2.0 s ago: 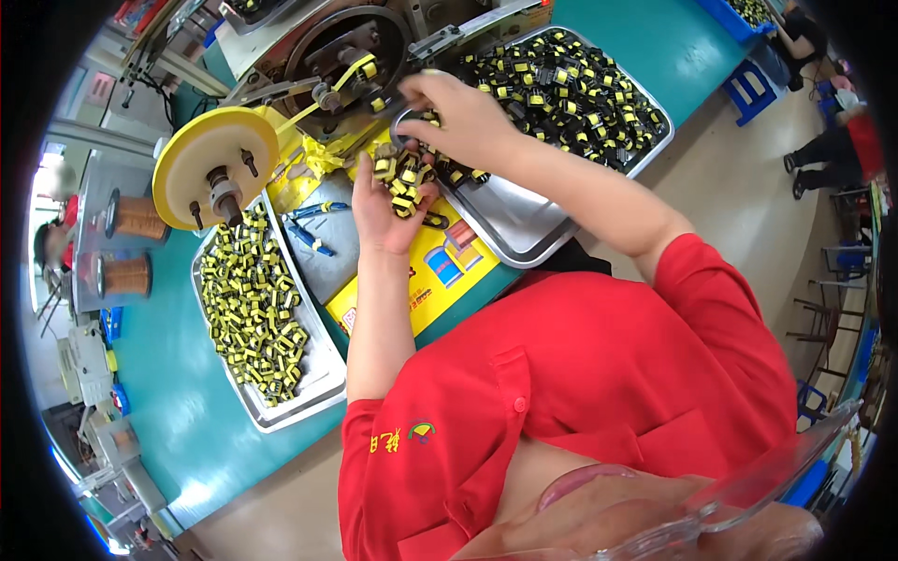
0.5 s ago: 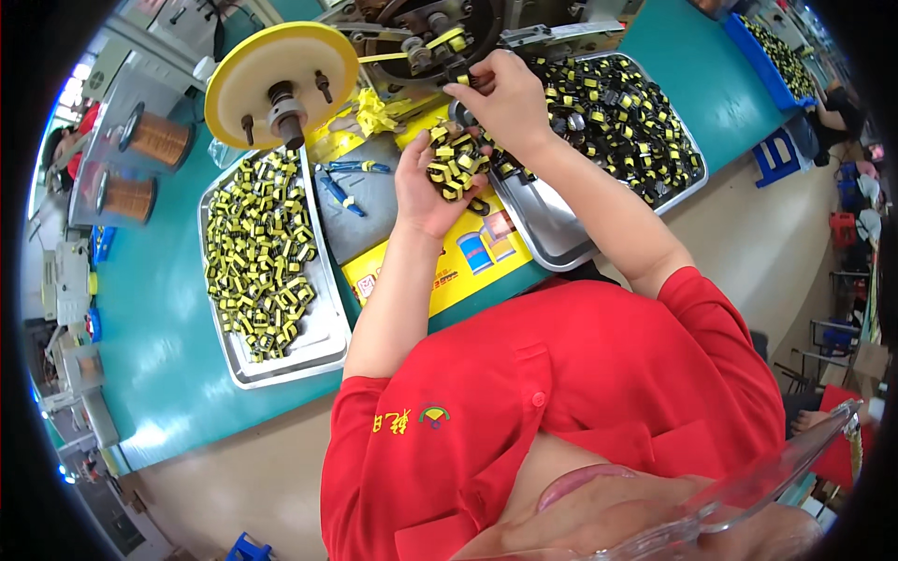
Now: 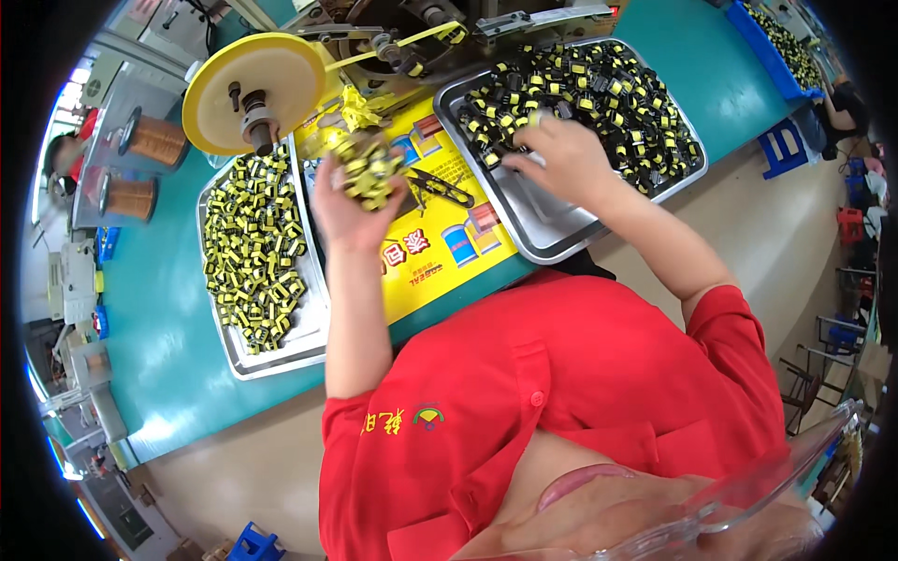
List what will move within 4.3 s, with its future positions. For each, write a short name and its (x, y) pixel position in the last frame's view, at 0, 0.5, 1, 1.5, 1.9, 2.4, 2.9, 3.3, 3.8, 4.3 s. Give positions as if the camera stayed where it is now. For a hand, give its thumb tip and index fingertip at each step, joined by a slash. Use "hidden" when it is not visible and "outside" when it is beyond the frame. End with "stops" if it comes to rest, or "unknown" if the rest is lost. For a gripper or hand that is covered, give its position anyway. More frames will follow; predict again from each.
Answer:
bunch of yellow-taped transformers: (368, 168) (259, 222) hidden hidden hidden hidden hidden hidden hidden hidden
bunch of yellow-taped transformers: hidden hidden (436, 106) (438, 128) (420, 128) (456, 92) (438, 136) (439, 134) (434, 143) (437, 148)
small black and yellow transformer: (415, 69) (415, 69) (434, 104) (434, 128) (417, 128) (460, 98) hidden hidden hidden hidden
small black and yellow transformer: hidden hidden (506, 101) (445, 66) (418, 67) (432, 67) (427, 123) (430, 122) hidden hidden
small black and yellow transformer: hidden hidden hidden hidden hidden (521, 211) (447, 79) (439, 66) stops
small black and yellow transformer: hidden hidden hidden hidden hidden hidden hidden hidden (515, 206) (535, 213)
left hand: (329, 153)/(360, 136) (282, 218)/(258, 204) (414, 84)/(448, 108) (415, 108)/(447, 122) (400, 109)/(432, 127) (413, 63)/(457, 66) (410, 110)/(439, 127) (415, 109)/(445, 128) (409, 126)/(437, 116) (418, 132)/(444, 113)
right hand: (511, 161)/(521, 140) (523, 197)/(524, 177) (500, 115)/(513, 94) (431, 78)/(460, 60) (506, 173)/(492, 153) (531, 219)/(517, 201) (438, 92)/(460, 72) (439, 79)/(467, 57) (525, 221)/(515, 199) (540, 223)/(528, 204)

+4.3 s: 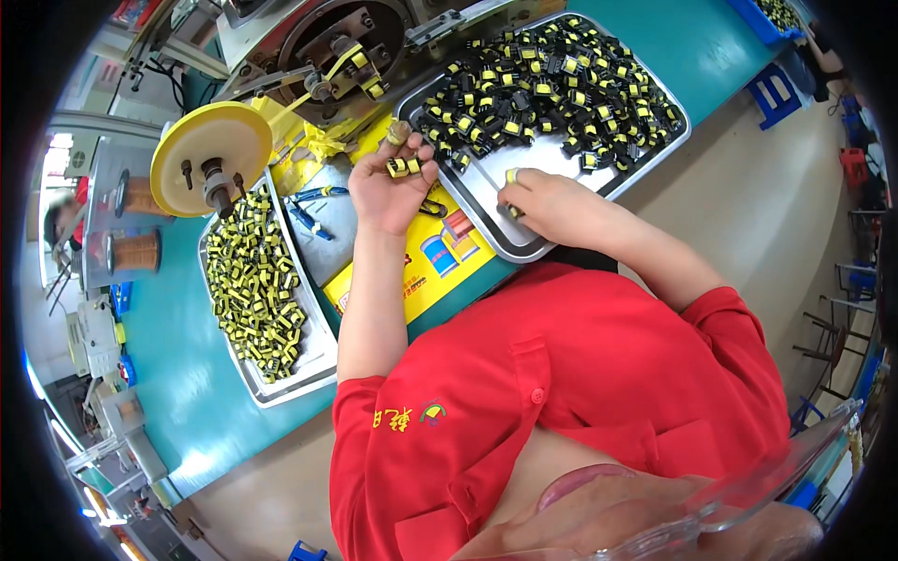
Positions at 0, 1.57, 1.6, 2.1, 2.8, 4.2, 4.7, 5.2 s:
bunch of yellow-taped transformers: (403, 163) (397, 167) (397, 169) (400, 121) (393, 166) (399, 165) (397, 165) (405, 112)
small black and yellow transformer: (512, 210) (362, 91) (362, 91) (379, 93) hidden hidden hidden hidden
small black and yellow transformer: hidden hidden hidden (503, 198) (522, 225) (396, 80) (394, 76) (381, 88)
left hand: (381, 151)/(403, 127) (370, 138)/(397, 141) (371, 141)/(397, 138) (362, 91)/(396, 94) (357, 134)/(389, 143) (368, 133)/(399, 140) (377, 138)/(393, 126) (358, 88)/(398, 81)
right hand: (519, 219)/(504, 201) (474, 175)/(458, 157) (474, 176)/(458, 160) (503, 214)/(494, 194) (527, 237)/(504, 215) (381, 96)/(402, 70) (474, 139)/(473, 113) (522, 172)/(513, 157)

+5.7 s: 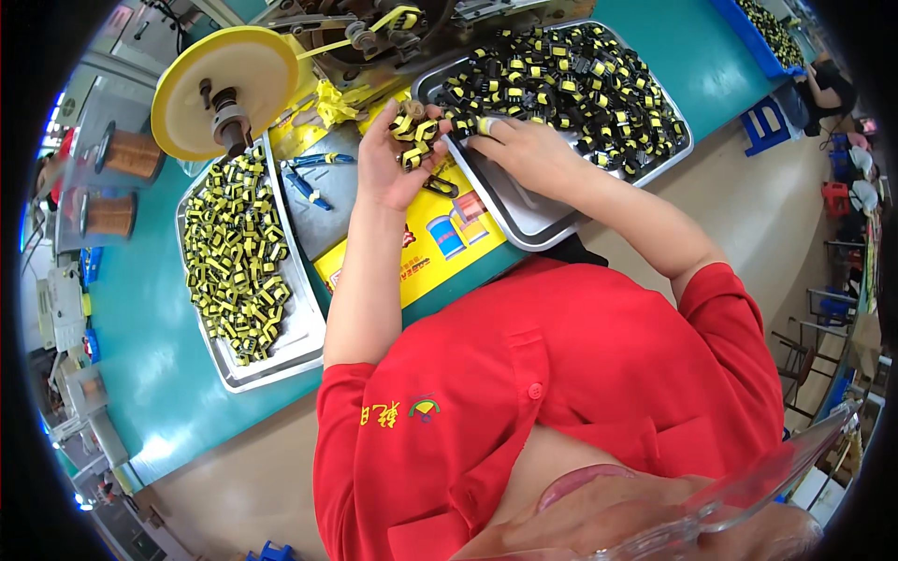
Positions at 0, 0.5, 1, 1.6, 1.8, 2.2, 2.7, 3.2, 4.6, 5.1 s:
bunch of yellow-taped transformers: (414, 139) (413, 139) (422, 139) (419, 141) (413, 138) (428, 92) (418, 139) (421, 137) (410, 142) (420, 138)
small black and yellow transformer: hidden (482, 144) (412, 53) (398, 50) (398, 50) (417, 62) hidden hidden hidden hidden
small black and yellow transformer: hidden hidden hidden hidden (497, 141) (515, 201) (457, 73) (419, 52) hidden hidden
small black and yellow transformer: hidden hidden hidden hidden hidden hidden hidden hidden (444, 83) (417, 50)
left hand: (387, 106)/(419, 106) (387, 110)/(415, 101) (401, 106)/(430, 103) (399, 107)/(420, 109) (390, 103)/(416, 101) (389, 62)/(430, 63) (396, 106)/(419, 100) (405, 103)/(426, 100) (383, 106)/(413, 102) (399, 103)/(424, 99)
right hand: (499, 158)/(477, 144) (488, 158)/(483, 136) (406, 68)/(435, 50) (492, 136)/(491, 115) (503, 153)/(498, 128) (524, 209)/(505, 194) (449, 84)/(470, 63) (406, 64)/(432, 46) (444, 99)/(454, 78) (416, 70)/(437, 40)

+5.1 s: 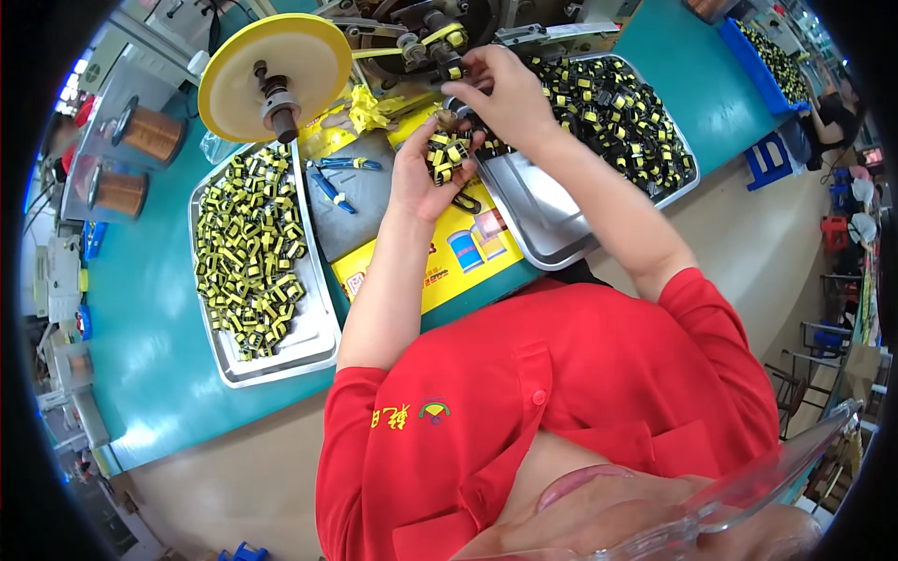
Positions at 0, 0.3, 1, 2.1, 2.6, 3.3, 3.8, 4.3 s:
small black and yellow transformer: hidden hidden hidden (532, 174) (524, 125) hidden hidden hidden
left hand: (429, 119)/(453, 118) (428, 121)/(448, 121) (421, 117)/(446, 117) (411, 117)/(443, 125) (411, 116)/(445, 120) (414, 122)/(448, 114) (420, 124)/(453, 127) (414, 121)/(444, 122)
right hand: (450, 89)/(472, 62) (527, 159)/(514, 142) (545, 212)/(527, 187) (538, 190)/(535, 162) (530, 142)/(532, 113) (566, 66)/(568, 59) (540, 180)/(548, 154) (536, 212)/(520, 192)

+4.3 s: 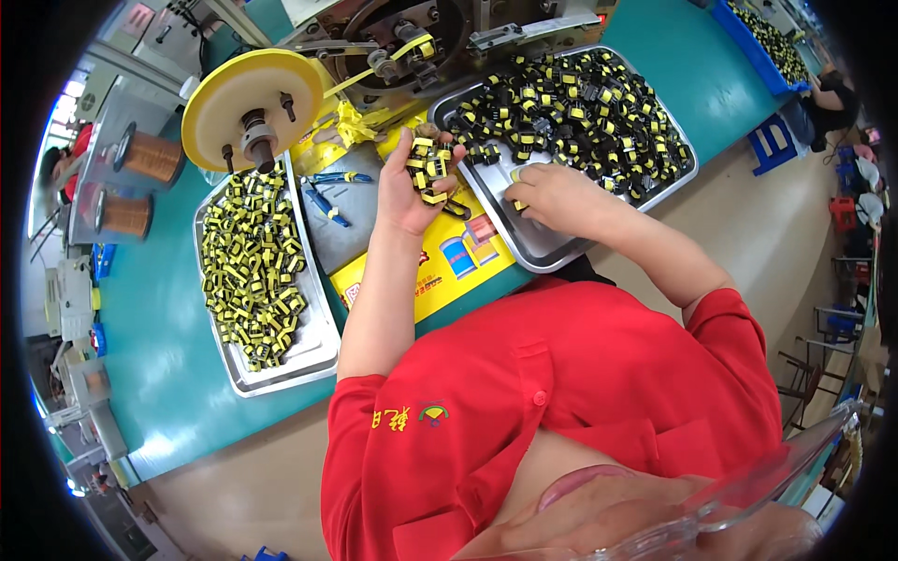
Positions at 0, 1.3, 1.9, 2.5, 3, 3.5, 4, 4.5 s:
bunch of yellow-taped transformers: (429, 167) (430, 164) (442, 114) (432, 161) (431, 163) (446, 153) (448, 150) (427, 158)
small black and yellow transformer: hidden (551, 190) (537, 212) (445, 97) (427, 82) (427, 82) hidden hidden
small black and yellow transformer: hidden hidden hidden hidden hidden hidden (507, 202) (449, 93)
left hand: (400, 130)/(430, 130) (402, 129)/(430, 131) (411, 80)/(443, 74) (404, 129)/(441, 124) (398, 132)/(433, 124) (409, 116)/(456, 116) (418, 120)/(449, 119) (398, 131)/(436, 125)
right hand: (529, 213)/(511, 194) (568, 163)/(576, 154) (528, 228)/(535, 195) (440, 109)/(460, 88) (455, 111)/(475, 84) (521, 204)/(512, 192) (512, 219)/(498, 196) (449, 113)/(454, 86)

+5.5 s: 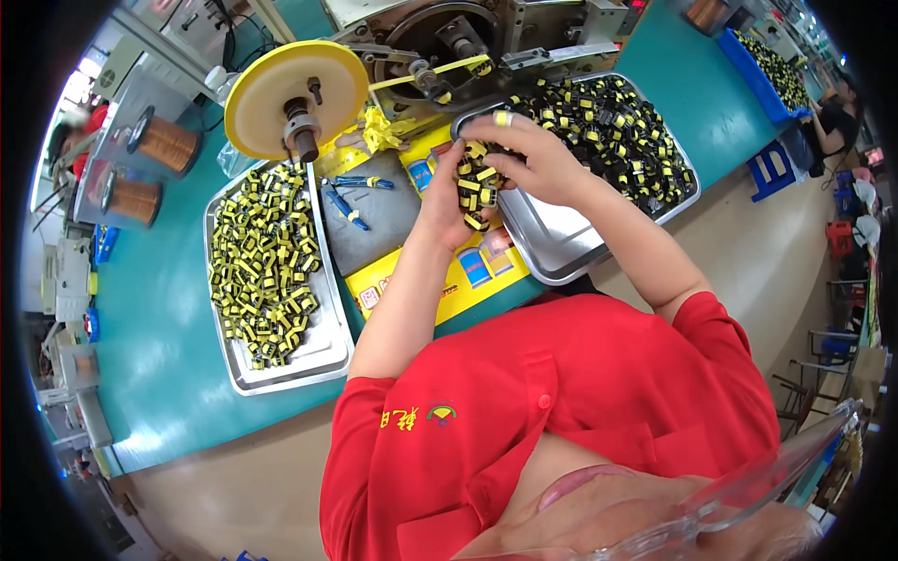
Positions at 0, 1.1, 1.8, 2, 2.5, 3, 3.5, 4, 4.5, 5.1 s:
bunch of yellow-taped transformers: (478, 182) (494, 199) (269, 308) (285, 312) hidden hidden hidden hidden hidden hidden
black thread snips: (469, 218) (469, 218) (469, 218) (469, 218) (450, 196) (465, 257) (465, 251) (465, 250) (467, 244) (455, 227)
small yellow-taped transformer: hidden (507, 153) (458, 226) (428, 283) (403, 269) (414, 260) (426, 260) (425, 260) (432, 253) (429, 244)
left hand: (457, 141)/(492, 146) (468, 156)/(513, 170) (276, 277)/(262, 278) (437, 307)/(421, 275) (422, 275)/(401, 253) (416, 267)/(407, 245) (434, 272)/(422, 246) (431, 268)/(418, 245) (444, 264)/(426, 248) (438, 256)/(420, 264)
right hand: (491, 159)/(471, 134) (527, 136)/(495, 140) (462, 211)/(460, 212) (427, 272)/(428, 259) (480, 214)/(461, 188) (476, 266)/(450, 243) (474, 266)/(450, 236) (470, 262)/(452, 240) (465, 255)/(451, 238) (466, 239)/(457, 214)

